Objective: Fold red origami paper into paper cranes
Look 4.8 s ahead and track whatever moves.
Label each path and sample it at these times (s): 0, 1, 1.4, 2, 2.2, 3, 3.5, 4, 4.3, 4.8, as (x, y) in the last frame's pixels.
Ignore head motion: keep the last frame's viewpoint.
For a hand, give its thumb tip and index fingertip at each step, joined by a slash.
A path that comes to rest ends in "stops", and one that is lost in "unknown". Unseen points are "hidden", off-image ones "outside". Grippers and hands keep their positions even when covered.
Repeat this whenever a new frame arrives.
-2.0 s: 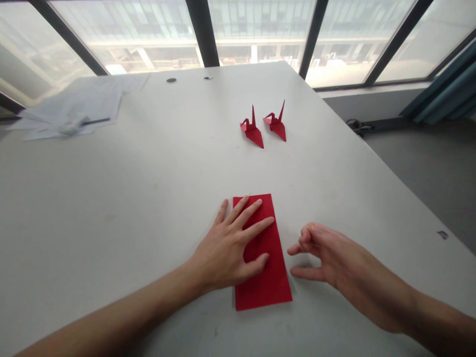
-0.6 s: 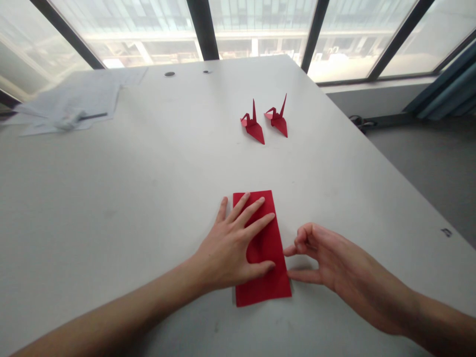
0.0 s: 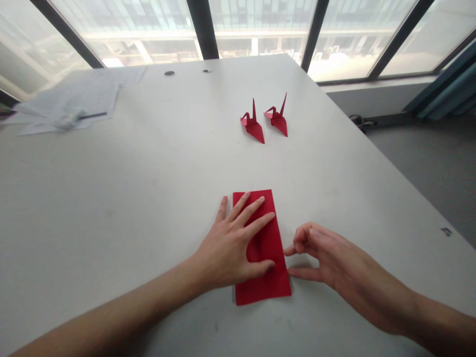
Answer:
right hand: (310, 227)/(300, 246) (287, 267)/(273, 230) (286, 263)/(273, 229) (283, 256)/(271, 208) stops

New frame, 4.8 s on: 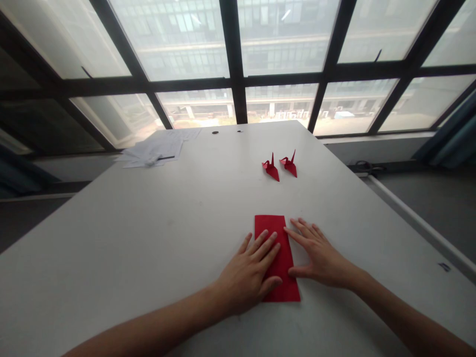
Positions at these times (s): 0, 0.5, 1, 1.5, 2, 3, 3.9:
red origami paper sheet: (274, 256) (274, 255) (271, 256) (263, 271) (262, 261) (264, 261) (266, 259)
left hand: (280, 283)/(284, 246) (270, 262)/(274, 240) (269, 259)/(273, 246) (255, 271)/(271, 262) (258, 267)/(264, 249) (262, 271)/(269, 252) (258, 271)/(266, 252)
right hand: (292, 272)/(284, 229) (291, 273)/(284, 229) (293, 235)/(288, 225) (276, 241)/(266, 244) (276, 247)/(267, 245) (268, 236)/(269, 245) (287, 228)/(283, 233)

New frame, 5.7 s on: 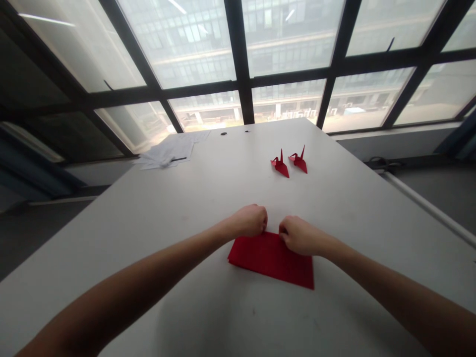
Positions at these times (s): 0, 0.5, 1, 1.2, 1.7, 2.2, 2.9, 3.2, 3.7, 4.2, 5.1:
red origami paper sheet: (274, 257) (274, 255) (276, 258) (275, 257) (274, 256) (275, 256) (270, 255) (271, 254) (271, 253) (256, 250) (260, 249)
left hand: (260, 227)/(263, 233) (246, 222)/(249, 227) (257, 232)/(260, 234) (251, 229)/(254, 231) (238, 220)/(242, 223) (231, 221)/(232, 222) (275, 258)/(275, 234) (276, 259)/(276, 234) (275, 258)/(276, 235) (261, 254)/(278, 246) (272, 256)/(279, 252)
right hand: (285, 237)/(284, 245) (284, 237)/(286, 245) (285, 237)/(286, 246) (284, 237)/(285, 246) (283, 237)/(285, 246) (283, 237)/(285, 246) (283, 227)/(284, 235) (280, 235)/(281, 240) (312, 248)/(313, 255) (304, 243)/(304, 250) (284, 227)/(284, 233)

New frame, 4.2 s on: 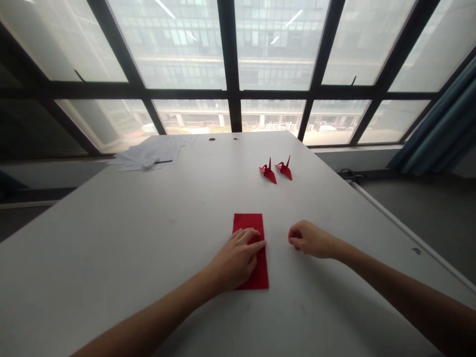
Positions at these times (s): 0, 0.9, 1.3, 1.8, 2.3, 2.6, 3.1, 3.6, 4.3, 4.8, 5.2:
red origami paper sheet: (249, 250) (251, 250) (251, 250) (250, 252) (252, 253) (252, 253) (251, 253) (253, 253) (252, 254) (256, 252) (258, 246)
left hand: (254, 253)/(269, 245) (264, 254)/(270, 251) (264, 255)/(269, 251) (260, 251)/(268, 242) (259, 252)/(263, 236) (260, 251)/(263, 237) (260, 250)/(263, 237) (259, 251)/(261, 240) (259, 251)/(261, 239) (259, 248)/(267, 237) (239, 227)/(245, 217)
right hand: (291, 242)/(292, 248) (273, 229)/(274, 234) (273, 223)/(274, 227) (276, 213)/(276, 216) (266, 235)/(267, 239) (273, 251)/(275, 258) (284, 294)/(288, 307) (271, 255)/(274, 263) (260, 205)/(259, 209) (272, 206)/(267, 206) (254, 266)/(255, 233)

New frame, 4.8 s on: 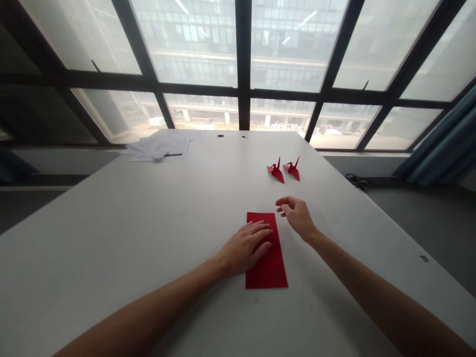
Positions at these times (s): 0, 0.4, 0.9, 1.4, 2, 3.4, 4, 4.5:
red origami paper sheet: (264, 248) (266, 242) (270, 234) (275, 236) (279, 237) (277, 233) (270, 240) (271, 244)
left hand: (268, 244)/(276, 234) (248, 223)/(254, 213) (255, 226)/(260, 223) (265, 234)/(272, 231) (273, 247)/(278, 236) (265, 244)/(275, 233) (258, 233)/(264, 230) (261, 242)/(268, 233)
right hand: (281, 204)/(275, 204) (261, 262)/(263, 230) (272, 233)/(268, 223) (279, 228)/(272, 224) (294, 218)/(288, 218) (302, 224)/(295, 216) (275, 260)/(269, 233) (282, 241)/(267, 231)

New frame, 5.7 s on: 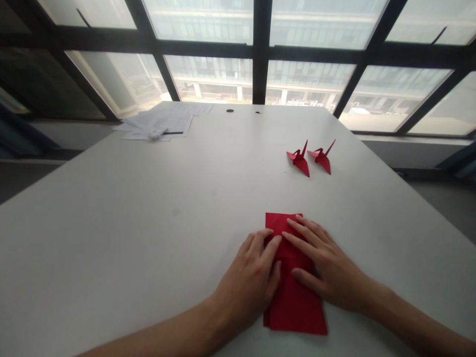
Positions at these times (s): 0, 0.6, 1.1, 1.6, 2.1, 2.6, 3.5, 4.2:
left hand: (277, 261)/(288, 238) (264, 248)/(285, 233) (278, 260)/(283, 241) (268, 241)/(280, 231) (273, 248)/(282, 249) (272, 247)/(281, 247) (272, 249)/(276, 242) (277, 255)/(275, 243)
right hand: (295, 270)/(283, 234) (292, 269)/(279, 233) (298, 257)/(282, 230) (296, 259)/(283, 232) (300, 262)/(285, 235) (299, 263)/(283, 238) unknown

